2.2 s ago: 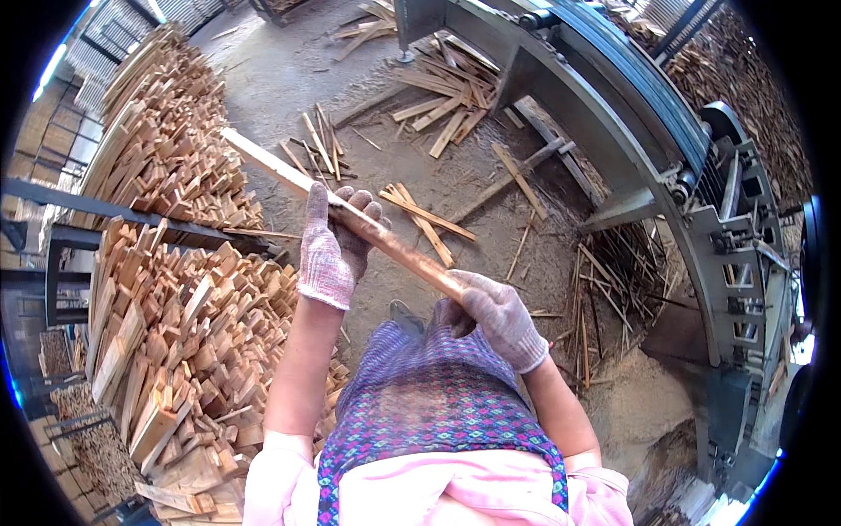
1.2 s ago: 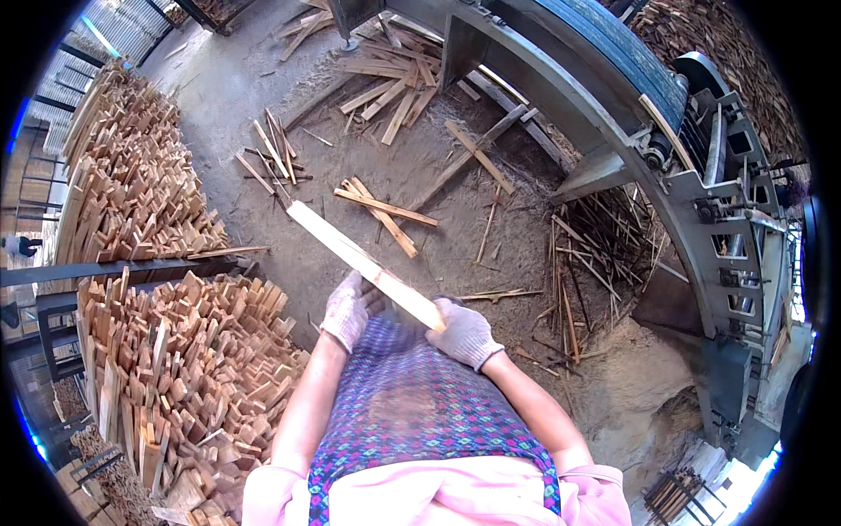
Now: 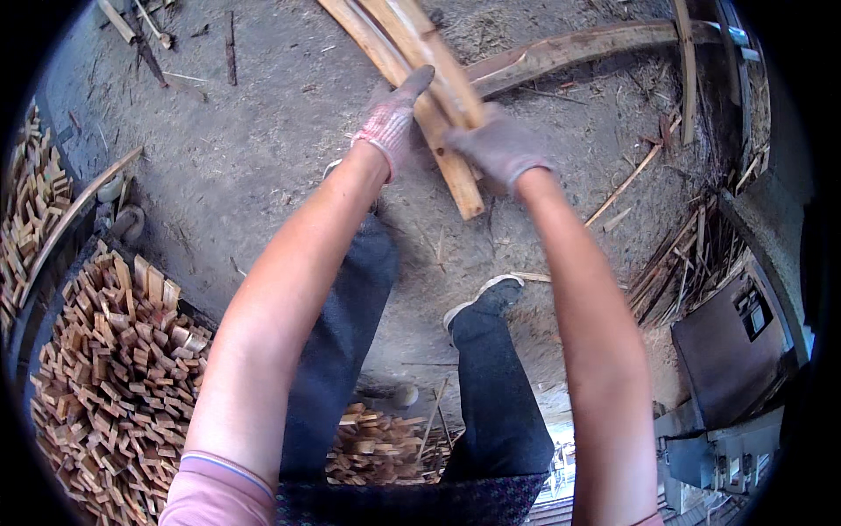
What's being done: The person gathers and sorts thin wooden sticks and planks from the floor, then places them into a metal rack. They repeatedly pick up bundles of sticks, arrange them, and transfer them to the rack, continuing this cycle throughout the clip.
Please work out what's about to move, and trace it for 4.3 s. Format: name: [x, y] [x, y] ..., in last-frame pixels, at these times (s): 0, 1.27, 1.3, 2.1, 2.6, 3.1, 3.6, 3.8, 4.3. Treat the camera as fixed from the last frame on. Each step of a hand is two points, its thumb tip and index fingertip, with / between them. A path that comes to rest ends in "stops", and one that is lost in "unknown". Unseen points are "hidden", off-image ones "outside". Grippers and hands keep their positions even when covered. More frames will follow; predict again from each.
small bunch of pale wooden slats: [420, 66] [622, 390] [629, 391] [679, 507] hidden hidden hidden hidden hidden
left hand: [428, 69]/[415, 83] [582, 444]/[593, 419] [587, 444]/[605, 420] [675, 202]/[673, 179] [449, 287]/[439, 275] [469, 348]/[455, 319] [492, 327]/[467, 294] [457, 308]/[423, 278] [387, 329]/[390, 316]
right hand: [446, 142]/[479, 123] [518, 405]/[523, 390] [528, 403]/[532, 388] [652, 481]/[647, 475] [753, 464]/[752, 456] [611, 380]/[604, 373] [639, 348]/[634, 344] [666, 359]/[657, 349] [725, 236]/[719, 222]

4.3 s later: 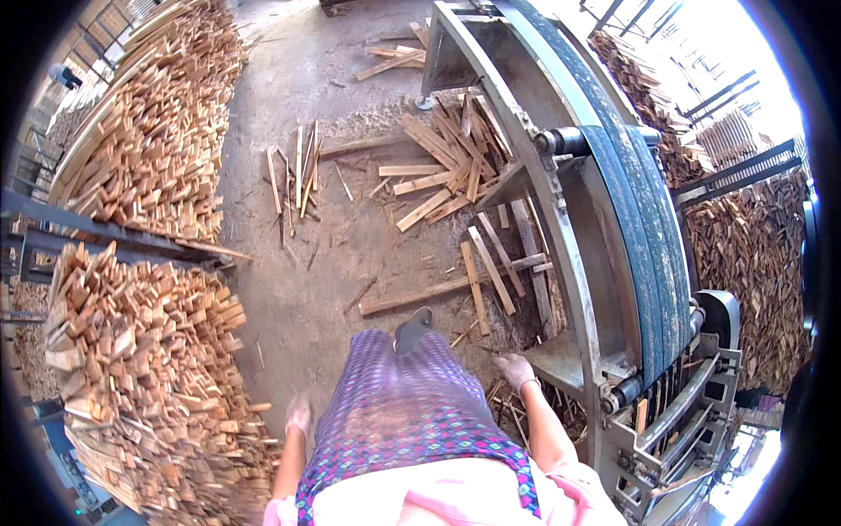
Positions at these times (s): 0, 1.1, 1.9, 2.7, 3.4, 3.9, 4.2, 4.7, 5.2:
large bundle of wooden planks: hidden hidden [408, 189] [398, 177] [335, 163] [334, 166] [339, 170] [338, 163] [350, 166]
split wooden plank: hidden hidden [460, 196] [460, 196] [460, 225] [449, 220] [438, 226] [511, 375] hidden
left hand: [308, 396]/[309, 400] [277, 231]/[279, 230] [389, 202]/[382, 210] [374, 194]/[368, 201] [329, 181]/[324, 191] [328, 181]/[324, 193] [336, 183]/[332, 197] [337, 175]/[334, 185] [352, 189]/[348, 198]
right hand: [501, 363]/[499, 358] [438, 321]/[444, 326] [448, 215]/[463, 226] [383, 222]/[390, 231] [439, 238]/[452, 251] [442, 227]/[446, 236] [441, 247]/[444, 257] [496, 434]/[520, 434] [434, 202]/[455, 197]

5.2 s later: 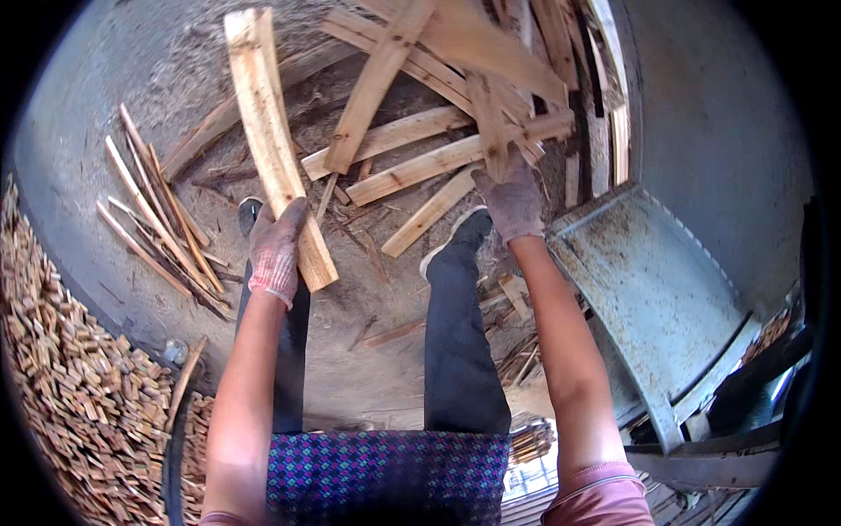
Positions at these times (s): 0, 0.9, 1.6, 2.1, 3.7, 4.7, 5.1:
large bundle of wooden planks: [272, 147] [329, 114] [337, 116] [225, 165] [231, 146] stops
flat wooden plank: [489, 112] [428, 42] [417, 124] [260, 161] stops
bunch of bark-edged wood strips: hidden hidden hidden hidden [476, 91] [195, 285] [196, 272]
left hand: [300, 199]/[295, 198] [363, 146]/[345, 141] [381, 151]/[368, 138] [249, 203]/[243, 185] [339, 329]/[320, 280] [292, 330]/[286, 301] [297, 312]/[290, 277]
right hand: [478, 173]/[513, 150] [477, 102]/[516, 63] [406, 107]/[422, 105] [333, 169]/[362, 118] [460, 155]/[458, 126] outside [349, 48]/[354, 34]

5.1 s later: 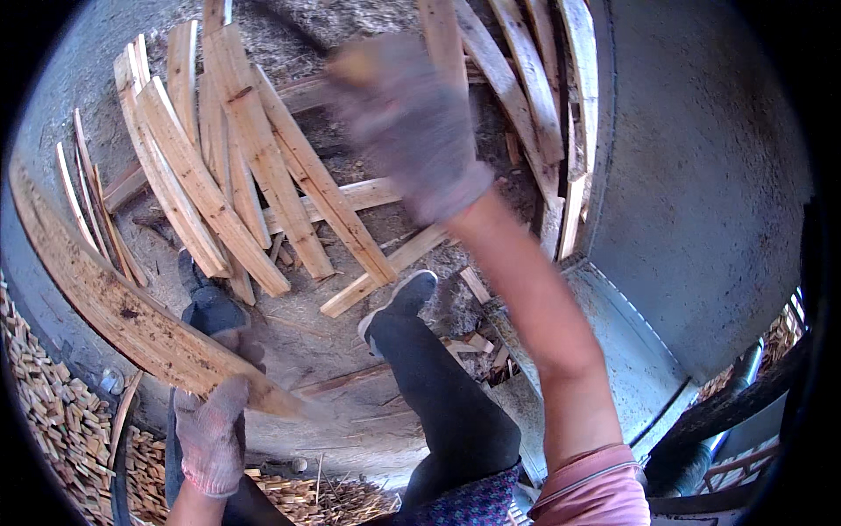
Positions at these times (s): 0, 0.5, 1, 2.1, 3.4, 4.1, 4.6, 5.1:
bunch of bark-edged wood strips: [131, 322] [196, 290] [269, 318] [197, 292] [175, 309] [138, 321] [71, 288] [100, 265]
narrow wooden plank: [392, 266] [392, 266] [392, 266] [392, 266] [392, 266] [392, 266] [402, 248] [322, 197]
left hand: [241, 384]/[229, 338] [264, 367]/[239, 329] [333, 380]/[320, 350] [268, 385]/[249, 343] [245, 398]/[225, 347] [139, 347]/[155, 328] [53, 260]/[60, 261] [187, 215]/[176, 214]
right hand: [332, 93]/[341, 78] [279, 198]/[273, 180] [565, 164]/[572, 160] [493, 85]/[501, 89] [546, 124]/[557, 133] [267, 345]/[259, 321] [412, 225]/[421, 241] [324, 206]/[358, 166]

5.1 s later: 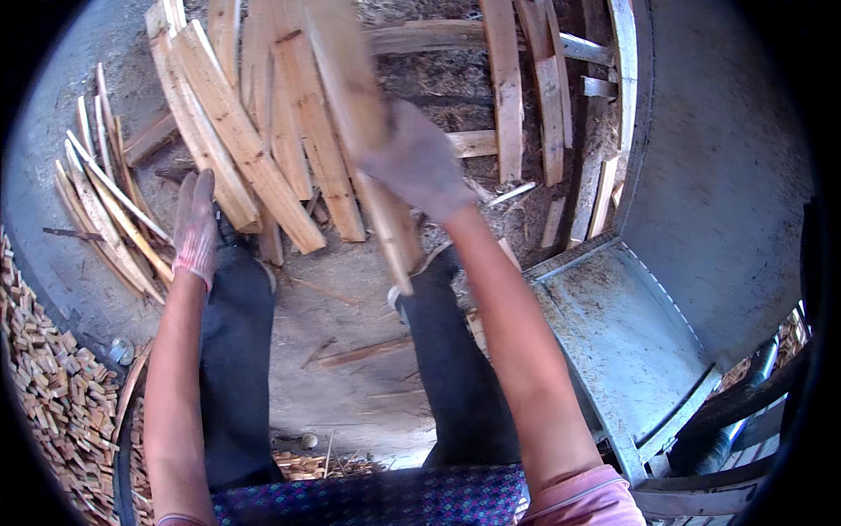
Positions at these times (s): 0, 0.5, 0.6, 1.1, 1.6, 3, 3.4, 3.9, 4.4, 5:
large bundle of wooden planks: [250, 125] [250, 125] [250, 125] [250, 125] [242, 144] [258, 124] [263, 144] [258, 150] [226, 209] [225, 421]
narrow wooden plank: [361, 145] [338, 135] [338, 135] [338, 135] [338, 135] hidden hidden hidden hidden hidden
knotty wooden plank: [506, 85] [506, 85] [506, 85] [506, 85] [506, 85] [319, 75] hidden hidden hidden hidden
left hand: [206, 172]/[193, 174] [265, 163]/[220, 130] [305, 174]/[262, 133] [339, 198]/[316, 165] [246, 164]/[228, 168] [217, 153]/[174, 163] [204, 137]/[224, 140] [224, 167]/[253, 158] [222, 215]/[258, 202] [364, 419]/[365, 338]
right hand: [356, 161]/[392, 124] [539, 85]/[567, 84] [532, 100]/[546, 102] [522, 120]/[548, 126] [402, 135]/[454, 95] [323, 104]/[380, 76] [342, 87]/[349, 99] [296, 136]/[312, 115] [265, 202]/[289, 167] [432, 402]/[411, 304]

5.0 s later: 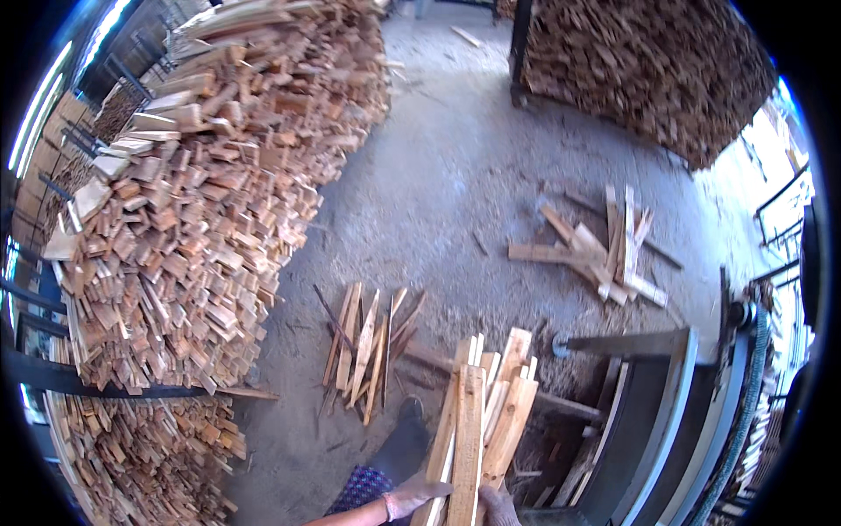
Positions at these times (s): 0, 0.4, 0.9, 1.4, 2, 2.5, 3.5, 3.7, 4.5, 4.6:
large bundle of wooden planks: [473, 441] [488, 345] [486, 197] [455, 82] outside outside hidden hidden hidden hidden
left hand: [453, 489]/[455, 478] [460, 423]/[463, 414] [470, 272]/[466, 255] [463, 128]/[457, 124] outside [329, 23]/[304, 18] [251, 50]/[248, 44] [253, 42]/[247, 35] [400, 105]/[396, 104] [423, 118]/[419, 119]
right hand: [480, 488]/[477, 475] [494, 438]/[501, 401] [505, 281]/[507, 253] [491, 122]/[501, 105] outside [311, 8]/outside [489, 204]/[494, 214] [523, 291]/[525, 308] [536, 267]/[535, 286] [524, 281]/[519, 301]

